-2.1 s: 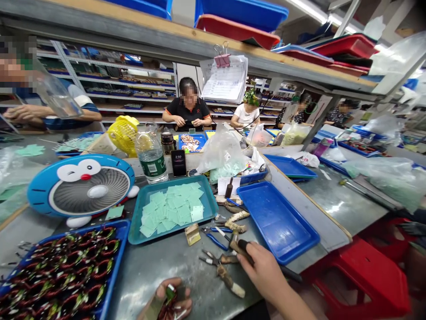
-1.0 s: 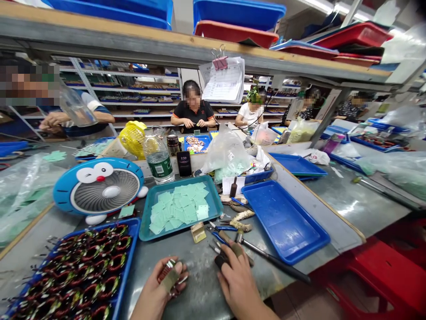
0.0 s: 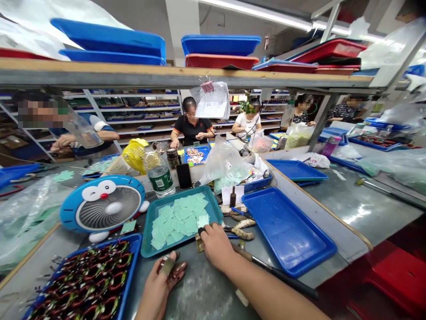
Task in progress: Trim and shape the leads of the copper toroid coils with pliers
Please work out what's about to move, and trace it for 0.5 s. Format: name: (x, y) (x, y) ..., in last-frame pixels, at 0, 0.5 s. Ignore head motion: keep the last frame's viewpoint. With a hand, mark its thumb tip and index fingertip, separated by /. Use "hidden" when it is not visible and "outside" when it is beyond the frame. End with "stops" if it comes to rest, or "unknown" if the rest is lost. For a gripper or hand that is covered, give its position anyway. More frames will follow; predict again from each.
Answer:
blue-handled cutters: (230, 234) (218, 251)
small yellowish block: (200, 242) (218, 221)
left hand: (179, 255)/(175, 255) (169, 256)/(168, 256)
right hand: (203, 238)/(203, 238) (223, 220)/(221, 219)

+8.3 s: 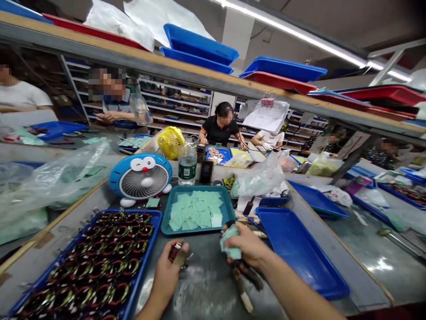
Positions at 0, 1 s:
copper toroid coil: (178, 255) (163, 296)
bunch of mint-green squares: (230, 242) (181, 256)
left hand: (186, 244)/(183, 243) (173, 289)/(169, 279)
right hand: (226, 242)/(225, 228) (191, 275)/(193, 246)

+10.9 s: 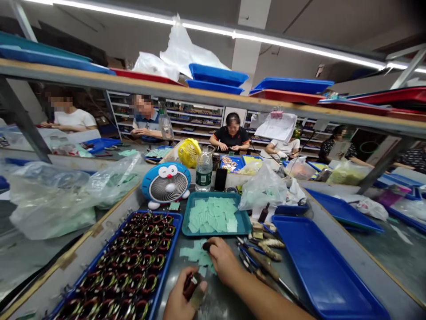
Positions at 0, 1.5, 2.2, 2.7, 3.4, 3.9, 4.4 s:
copper toroid coil: (192, 286) (188, 291) (185, 301) hidden hidden hidden hidden
stack of red and blue trays: (291, 92) (291, 92) (291, 92) (291, 92) (291, 92) (291, 92) (284, 83)
left hand: (204, 288)/(200, 279) (202, 285)/(196, 281) (189, 302)/(185, 282) unknown
right hand: (209, 256)/(201, 254) (225, 301)/(225, 276) (224, 303)/(222, 287) unknown

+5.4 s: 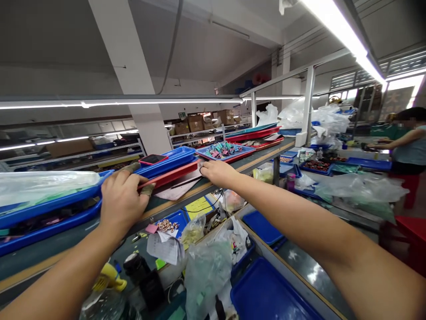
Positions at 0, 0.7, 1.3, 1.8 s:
pinkish-white flat sheet: (193, 176) (202, 179) (223, 185) (225, 187)
right hand: (205, 175)/(204, 176) (223, 170)/(223, 174) (249, 176)/(247, 179) (247, 182)/(246, 183)

